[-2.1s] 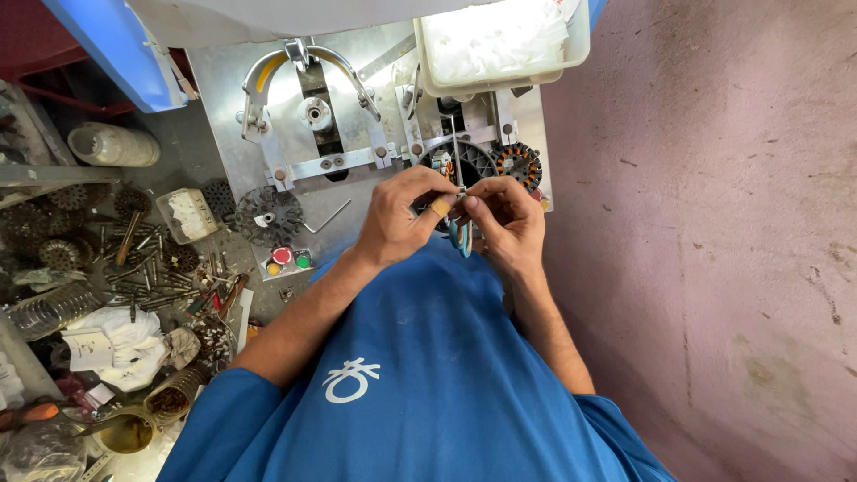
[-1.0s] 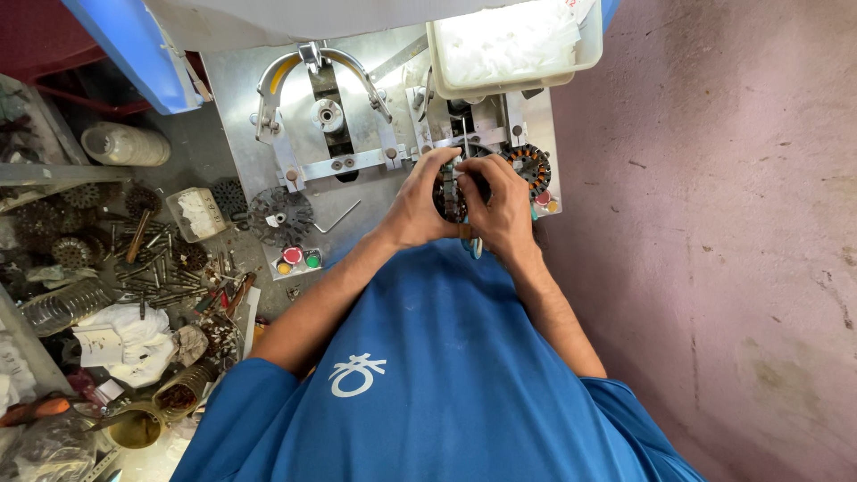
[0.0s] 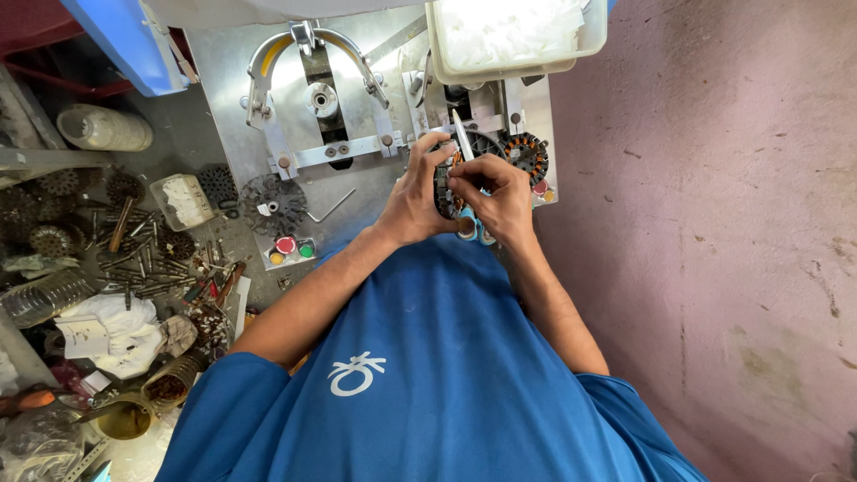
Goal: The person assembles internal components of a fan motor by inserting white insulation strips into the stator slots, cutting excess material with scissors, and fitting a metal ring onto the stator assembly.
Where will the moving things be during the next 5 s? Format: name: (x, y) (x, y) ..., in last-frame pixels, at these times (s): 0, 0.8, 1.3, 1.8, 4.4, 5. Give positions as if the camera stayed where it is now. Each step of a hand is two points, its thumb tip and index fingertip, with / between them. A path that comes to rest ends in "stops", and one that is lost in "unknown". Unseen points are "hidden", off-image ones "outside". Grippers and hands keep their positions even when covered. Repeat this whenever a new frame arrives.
left hand: (470, 228)/(451, 147) (464, 234)/(445, 154) (299, 374)/(258, 224) outside (230, 272)/(233, 274) (214, 272)/(219, 273)
right hand: (451, 180)/(453, 169) (468, 217)/(485, 193) (491, 236)/(505, 222) (437, 210)/(443, 197) unknown

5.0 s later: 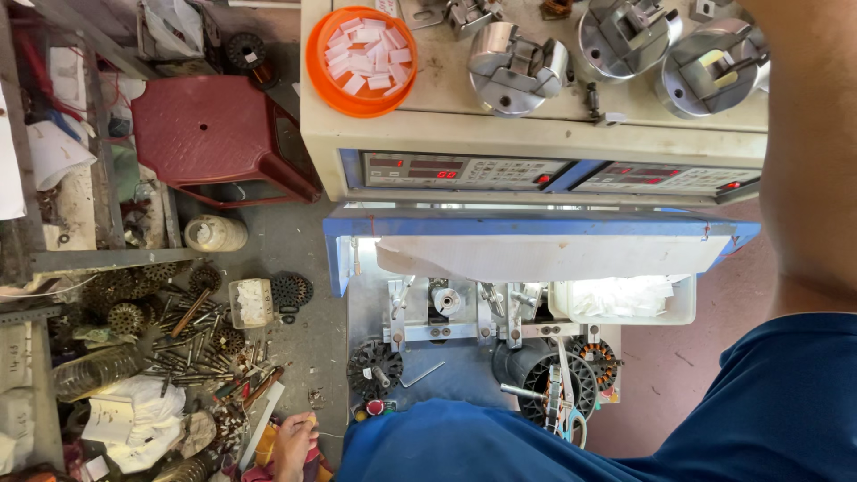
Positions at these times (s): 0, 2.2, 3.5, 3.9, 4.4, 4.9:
copper-wound stator with shaft: (554, 398) (554, 398) (585, 386) (610, 429) (511, 435) (490, 455)
small metal die block: hidden outside (620, 427) (598, 440) (566, 458) (571, 465)
left hand: (317, 409)/(317, 407) (359, 405)/(353, 396) (578, 406)/(580, 397) (605, 466)/(590, 410) (536, 452)/(533, 414) (521, 478)/(513, 432)

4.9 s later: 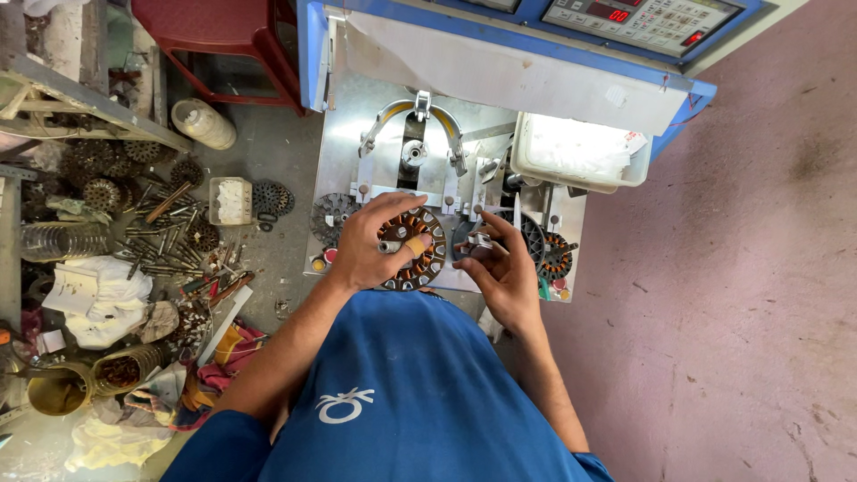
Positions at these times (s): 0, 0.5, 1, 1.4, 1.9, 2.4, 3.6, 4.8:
copper-wound stator with shaft: (407, 248) (408, 243) (417, 219) (420, 225) (418, 222) (399, 204) (500, 249) (481, 242)
small metal die block: (478, 246) (457, 247) (463, 231) (460, 232) (454, 226) (430, 209) (556, 247) outside
left hand: (427, 241)/(426, 201) (431, 240)/(430, 195) (439, 219)/(446, 172) (443, 229)/(449, 179) (444, 225)/(444, 182) (427, 178)/(421, 199) (514, 260)/(509, 223) (492, 204)/(494, 174)
right hand: (463, 263)/(482, 216) (452, 260)/(456, 230) (460, 243)/(477, 220) (457, 246)/(473, 224) (455, 243)/(469, 223) (438, 210)/(441, 195) (553, 254)/(557, 236) outside

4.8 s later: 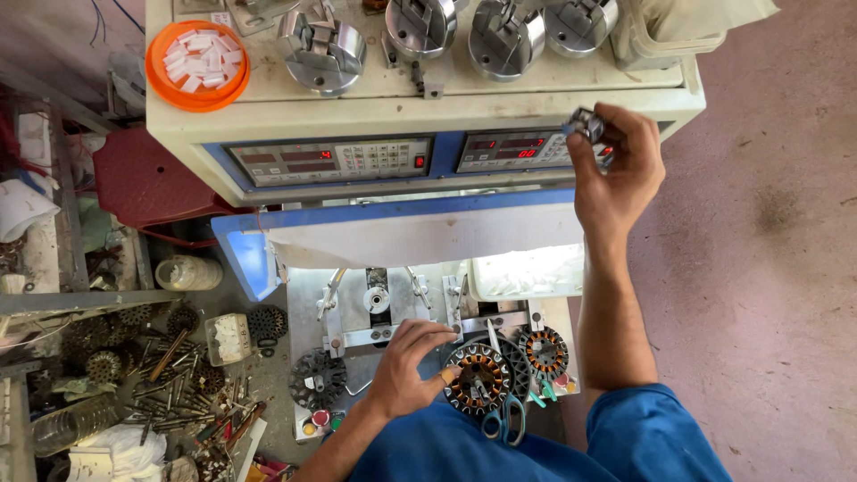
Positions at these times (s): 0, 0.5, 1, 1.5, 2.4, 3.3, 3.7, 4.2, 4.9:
copper-wound stator with shaft: (477, 378) (477, 378) (477, 378) (477, 378) (477, 378) (477, 378) (463, 372) (469, 369) (459, 408)
small metal die block: (585, 126) (537, 53) (517, 46) (536, 74) (525, 65) (525, 65) hidden hidden hidden
large round steel die: (580, 21) (580, 21) (580, 21) (580, 21) (573, 27) (611, 98) (552, 378) (543, 467) (501, 475)
left hand: (456, 371)/(450, 338) (243, 276)/(210, 271) unknown
right hand: (573, 133)/(595, 111) (538, 70)/(558, 52) (523, 62)/(543, 45) (533, 86)/(551, 72) (569, 59)/(605, 34) (609, 131)/(652, 104) (595, 378)/(568, 352) (551, 460)/(559, 448) (489, 467)/(511, 466)

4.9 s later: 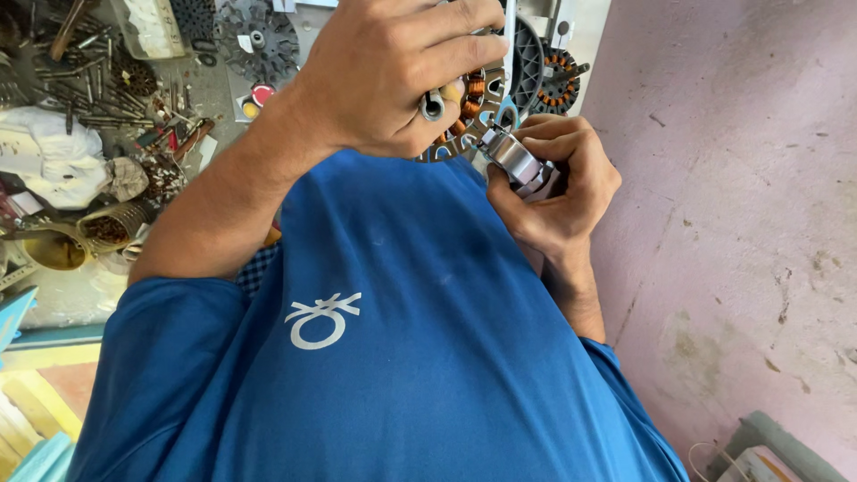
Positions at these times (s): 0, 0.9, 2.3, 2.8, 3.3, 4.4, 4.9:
copper-wound stator with shaft: (455, 104) (446, 85) (413, 22) (410, 27) (412, 49) (407, 119) (396, 107)
large round steel die: (517, 162) (499, 139) (454, 94) (447, 101) (441, 120) (495, 265) (464, 257)
left hand: (442, 76)/(484, 50) (429, 73)/(471, 33) outside (458, 9)/outside (454, 35)/(427, 8) (423, 113)/(431, 100) (402, 114)/(416, 103)
right hand: (498, 157)/(535, 151) (486, 141)/(517, 137) (466, 82)/(474, 61) (459, 90)/(463, 74) (453, 109)/(464, 92) (526, 243)/(525, 255) (486, 247)/(492, 244)

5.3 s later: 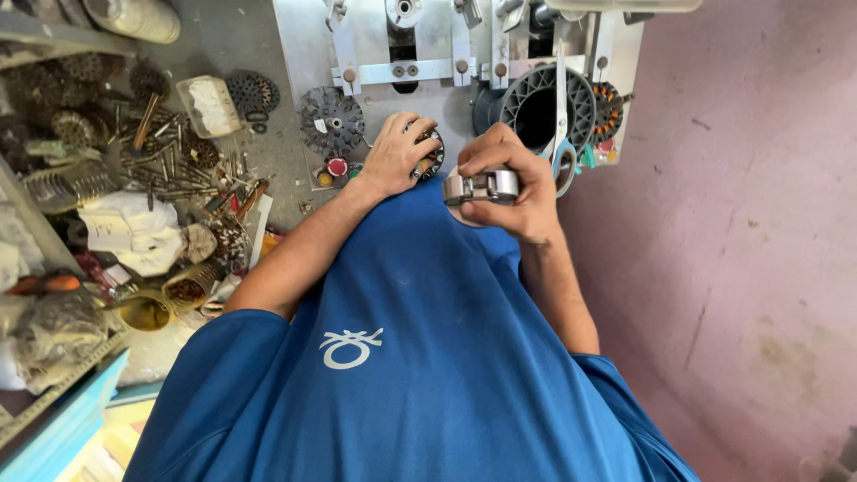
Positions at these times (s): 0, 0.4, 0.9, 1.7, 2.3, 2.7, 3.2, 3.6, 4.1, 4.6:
copper-wound stator with shaft: (422, 151) (397, 160) (388, 162) (227, 63) (212, 39) (227, 33) stops
large round steel die: (481, 191) (440, 159) (433, 112) (363, 122) stops
L-shaped hex key: (374, 136) (374, 136) (374, 136) (335, 139) (316, 141) (326, 144) outside hidden hidden hidden
left hand: (427, 164)/(436, 144) (405, 171)/(406, 142) (391, 166)/(385, 144) (223, 52)/(177, 18) (225, 25)/(167, 12) (242, 40)/outside (180, 54)/(143, 21) outside outside outside
right hand: (460, 211)/(465, 172) (418, 172)/(423, 149) (418, 113)/(429, 104) (341, 141)/(333, 128) (310, 155)/(311, 148) (314, 152)/(312, 141) (309, 3)/outside outside outside outside

